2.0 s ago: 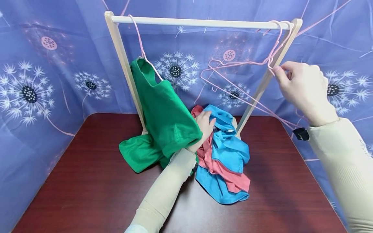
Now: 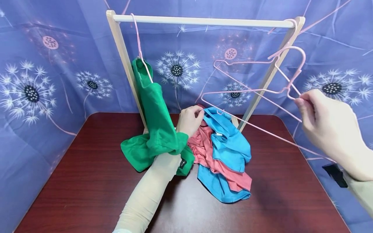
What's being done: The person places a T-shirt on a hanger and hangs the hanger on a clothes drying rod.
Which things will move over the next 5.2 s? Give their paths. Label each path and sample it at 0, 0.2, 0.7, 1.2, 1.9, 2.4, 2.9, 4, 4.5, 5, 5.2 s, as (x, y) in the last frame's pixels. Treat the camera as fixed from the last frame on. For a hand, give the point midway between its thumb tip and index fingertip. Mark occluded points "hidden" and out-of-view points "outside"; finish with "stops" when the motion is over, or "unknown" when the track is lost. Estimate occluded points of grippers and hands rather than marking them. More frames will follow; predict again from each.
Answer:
pink wire hanger: (282, 102) (290, 106) (288, 116) (283, 125) (278, 132) (285, 114) (281, 113) (262, 108) (248, 107) (239, 109) (236, 108)
blue T-shirt: (228, 150) (228, 149) (226, 148) (225, 146) stops
left hand: (205, 111) (203, 109) (198, 104) (194, 94) (190, 91) (202, 95) (212, 90) (216, 93) (219, 95) (227, 100) (232, 101)
right hand: (302, 101) (308, 108) (305, 124) (300, 132) (295, 140) (305, 119) (305, 121) (278, 111) (261, 113) (252, 114) (249, 113)

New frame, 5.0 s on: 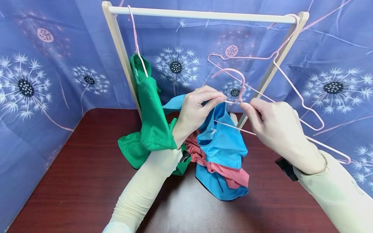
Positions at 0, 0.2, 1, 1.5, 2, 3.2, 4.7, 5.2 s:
pink wire hanger: (238, 109) (235, 108) (236, 109) (208, 111) (199, 109) (194, 108) (189, 108) (187, 108)
blue T-shirt: (223, 144) (223, 145) (217, 145) (220, 136) (216, 138) (224, 136) (219, 136) (220, 137)
left hand: (226, 98) (231, 100) (233, 100) (210, 105) (200, 106) (190, 105) (186, 103) (182, 104)
right hand: (252, 114) (249, 113) (227, 128) (206, 151) (222, 152) (271, 133) (256, 133) (265, 135)

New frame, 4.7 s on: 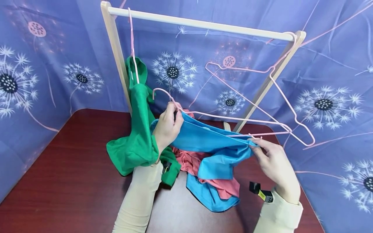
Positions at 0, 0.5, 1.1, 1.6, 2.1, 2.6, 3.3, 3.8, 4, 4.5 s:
pink wire hanger: (185, 115) (183, 115) (184, 116) (184, 115) (184, 118) (186, 119) (198, 114) (214, 112) (234, 117) (236, 114)
blue T-shirt: (214, 145) (215, 147) (226, 149) (229, 149) (228, 150) (233, 151) (227, 144) (226, 144) (231, 146) (227, 143)
left hand: (182, 110) (178, 111) (181, 112) (181, 112) (181, 106) (184, 105) (204, 101) (222, 97) (238, 105) (224, 102)
right hand: (251, 144) (260, 147) (271, 146) (280, 149) (278, 159) (289, 157) (259, 126) (263, 138) (254, 133) (258, 123)

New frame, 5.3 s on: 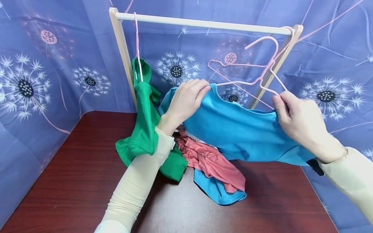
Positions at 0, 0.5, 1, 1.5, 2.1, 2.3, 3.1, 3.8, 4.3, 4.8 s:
pink wire hanger: (256, 90) (250, 82) (244, 76) (250, 76) (231, 70) (227, 62) (204, 69) stops
blue T-shirt: (234, 130) (234, 125) (234, 122) (240, 124) (232, 118) (228, 113) (216, 111) (220, 112) stops
left hand: (211, 88) (204, 82) (196, 76) (187, 76) (177, 71) (173, 70) (167, 75) (191, 100) (198, 123) (194, 136)
right hand: (281, 103) (285, 99) (309, 117) (315, 112) (298, 96) (294, 84) (256, 99) (267, 100) (294, 92) (289, 85)

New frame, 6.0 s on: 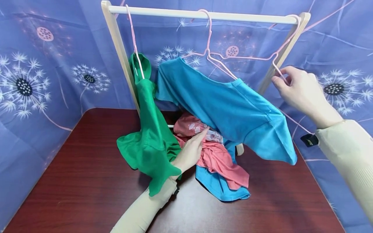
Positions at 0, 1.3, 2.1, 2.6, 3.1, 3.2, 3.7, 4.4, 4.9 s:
pink wire hanger: (270, 72) (287, 72) hidden hidden hidden (325, 150) (298, 153) (286, 148) (255, 140)
left hand: (207, 136) (183, 121) (191, 125) (191, 123) (202, 122) (202, 122) (189, 111) (217, 110) (232, 110)
right hand: (277, 76) (286, 64) unknown

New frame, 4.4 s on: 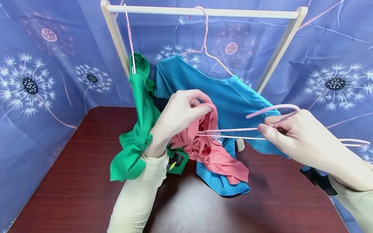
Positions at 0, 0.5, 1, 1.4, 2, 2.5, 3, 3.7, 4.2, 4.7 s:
pink wire hanger: (263, 132) (243, 125) (244, 118) (237, 120) (227, 116) (217, 112) (206, 107) (186, 112) (187, 114) (197, 118)
coral pink T-shirt: (207, 144) (207, 142) (205, 145) (205, 145) (205, 145) (202, 142) (198, 138) (205, 138) (211, 141) (208, 144)
left hand: (213, 106) (228, 105) (223, 116) (222, 116) (229, 114) (215, 107) (206, 101) (183, 108) (185, 111) (196, 117)
right hand: (273, 134) (251, 125) (252, 117) (243, 119) (231, 118) (226, 129) (214, 153) (260, 147) (275, 137) (239, 128)

